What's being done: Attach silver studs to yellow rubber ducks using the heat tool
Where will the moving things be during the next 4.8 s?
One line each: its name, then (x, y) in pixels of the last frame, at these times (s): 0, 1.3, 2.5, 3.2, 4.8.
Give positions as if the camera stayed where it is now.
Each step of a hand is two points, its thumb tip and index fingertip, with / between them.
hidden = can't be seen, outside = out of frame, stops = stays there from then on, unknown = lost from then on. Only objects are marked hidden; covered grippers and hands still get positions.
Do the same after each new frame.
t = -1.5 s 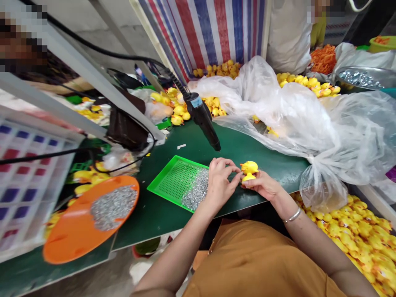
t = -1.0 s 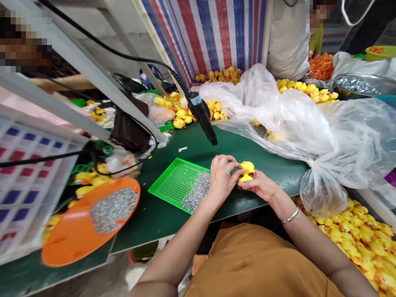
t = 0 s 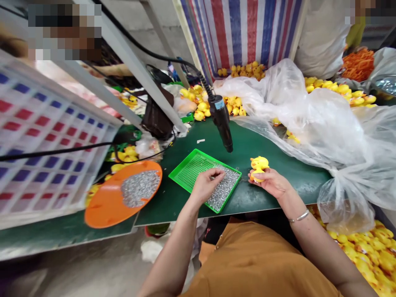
black corded electric tool: (221, 121) (221, 121) (223, 127) (236, 150) (221, 156)
pair of yellow toy ducks: (259, 169) (257, 172) (262, 179) (260, 181) (263, 175)
left hand: (226, 174)/(226, 175) (249, 179)/(253, 179) (247, 128)/(236, 123) (262, 145)/(250, 136) (256, 149)/(237, 144)
right hand: (253, 177)/(253, 168) (253, 187)/(250, 174) (253, 179)/(255, 177) (251, 178)/(252, 178) (256, 173)/(259, 171)

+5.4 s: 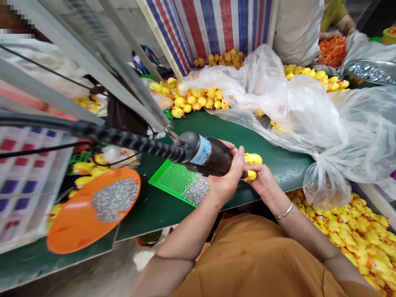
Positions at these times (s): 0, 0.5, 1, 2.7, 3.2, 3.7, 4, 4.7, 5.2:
black corded electric tool: (210, 155) (214, 155) (194, 109) (198, 108) stops
pair of yellow toy ducks: (252, 167) (250, 169) (301, 188) hidden hidden hidden hidden hidden hidden
pair of yellow toy ducks: hidden hidden hidden hidden (257, 147) (247, 159) (248, 175) stops
left hand: (243, 149)/(232, 148) (247, 155)/(235, 150) (219, 108)/(201, 109) unknown
right hand: (243, 167)/(244, 163) (242, 169)/(245, 165) (299, 198)/(296, 176) (272, 157)/(263, 153) (262, 159)/(266, 135) (252, 165)/(249, 151) (243, 183)/(239, 170) (237, 179)/(239, 175) (237, 180)/(239, 175)

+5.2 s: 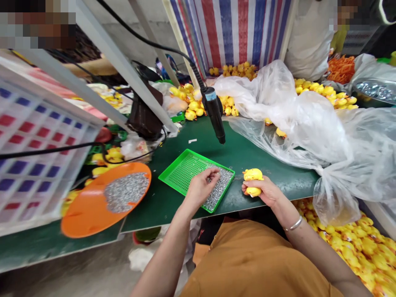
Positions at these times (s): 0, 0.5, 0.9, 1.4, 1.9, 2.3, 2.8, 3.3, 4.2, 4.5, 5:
black corded electric tool: (213, 114) (213, 114) (213, 114) (213, 114) (213, 114) (213, 114) (213, 114) (213, 114) (213, 113) (228, 129) (247, 136)
left hand: (219, 176)/(220, 176) (224, 174)/(222, 176) (240, 179)/(238, 179) (247, 180)/(247, 182) (247, 181)/(246, 181) (219, 179)/(219, 181) (227, 176)/(227, 178) (245, 186)/(247, 187) (236, 121)/(225, 112) (254, 129)/(245, 127) (269, 136)/(261, 135)
right hand: (243, 183)/(244, 179) (242, 185)/(242, 181) (242, 188)/(240, 178) (243, 198)/(243, 183) (242, 197)/(241, 188) (244, 192)/(241, 180) (247, 182)/(245, 176) (248, 180)/(244, 170) (246, 177)/(248, 176) stops

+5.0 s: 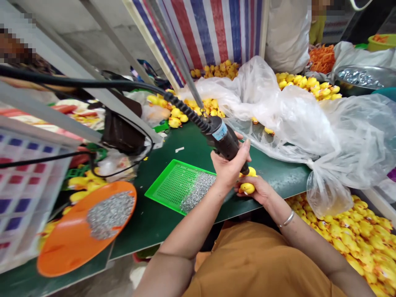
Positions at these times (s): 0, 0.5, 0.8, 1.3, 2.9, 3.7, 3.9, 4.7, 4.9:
black corded electric tool: (226, 143) (221, 145) (212, 143) (194, 163) (181, 129) (192, 121) stops
pair of yellow toy ducks: (248, 181) (245, 182) (243, 178) (247, 174) (284, 176) hidden hidden hidden hidden
pair of yellow toy ducks: hidden hidden hidden hidden hidden hidden (263, 135) (248, 165) (253, 173)
left hand: (250, 140)/(242, 139) (251, 144)/(240, 144) (243, 140)/(230, 137) (228, 155)/(216, 150) (204, 124)/(190, 125) (197, 139)/(177, 127) (200, 145)/(188, 135) (243, 168)/(246, 168) (243, 167)/(259, 182)
right hand: (237, 180)/(238, 180) (233, 184)/(233, 183) (233, 179)/(234, 177) (238, 175)/(240, 174) (279, 191)/(278, 173) unknown

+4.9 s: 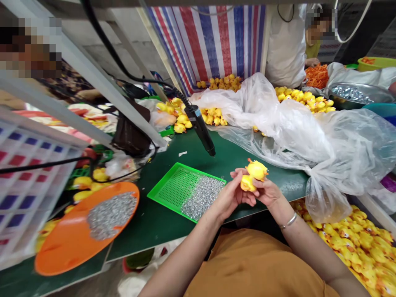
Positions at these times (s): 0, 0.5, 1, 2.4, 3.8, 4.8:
pair of yellow toy ducks: (253, 176) (248, 178) (242, 182) (249, 179) (251, 177) (249, 170)
left hand: (243, 170)/(258, 185) (213, 195)/(214, 197) (232, 184)/(232, 186) (210, 188)/(212, 190) (246, 188)/(250, 187) (216, 134)/(204, 124)
right hand: (250, 181)/(239, 175) (241, 179)/(242, 176) (232, 188)/(240, 172) (242, 177)/(242, 170) (244, 175)/(245, 169) (240, 168)/(245, 163)

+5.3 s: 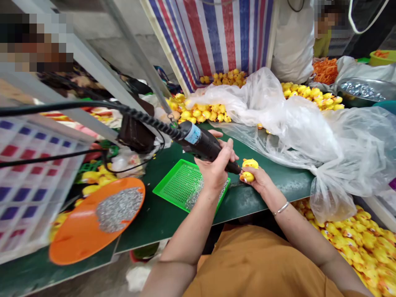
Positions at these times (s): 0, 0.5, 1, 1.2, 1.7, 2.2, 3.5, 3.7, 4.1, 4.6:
black corded electric tool: (207, 146) (216, 143) (219, 143) (220, 147) (210, 142) (205, 144) (214, 144) (214, 144) (216, 151) (215, 146)
pair of yellow toy ducks: (249, 170) (247, 166) (247, 164) (246, 167) (243, 170) (244, 173) (243, 175) stops
left hand: (234, 141)/(220, 137) (239, 140)/(228, 136) (240, 139)/(231, 139) (244, 146)/(234, 144) (234, 135)/(222, 133) (232, 136)/(219, 134) (242, 139)/(229, 137) (241, 141)/(230, 141) (241, 142)/(228, 144) (243, 141)/(229, 139)
right hand: (241, 168)/(245, 161) (239, 164)/(243, 157) (239, 163)/(244, 156) (237, 165)/(243, 158) (235, 172)/(240, 165) (235, 171)/(239, 167) (234, 176)/(236, 171) stops

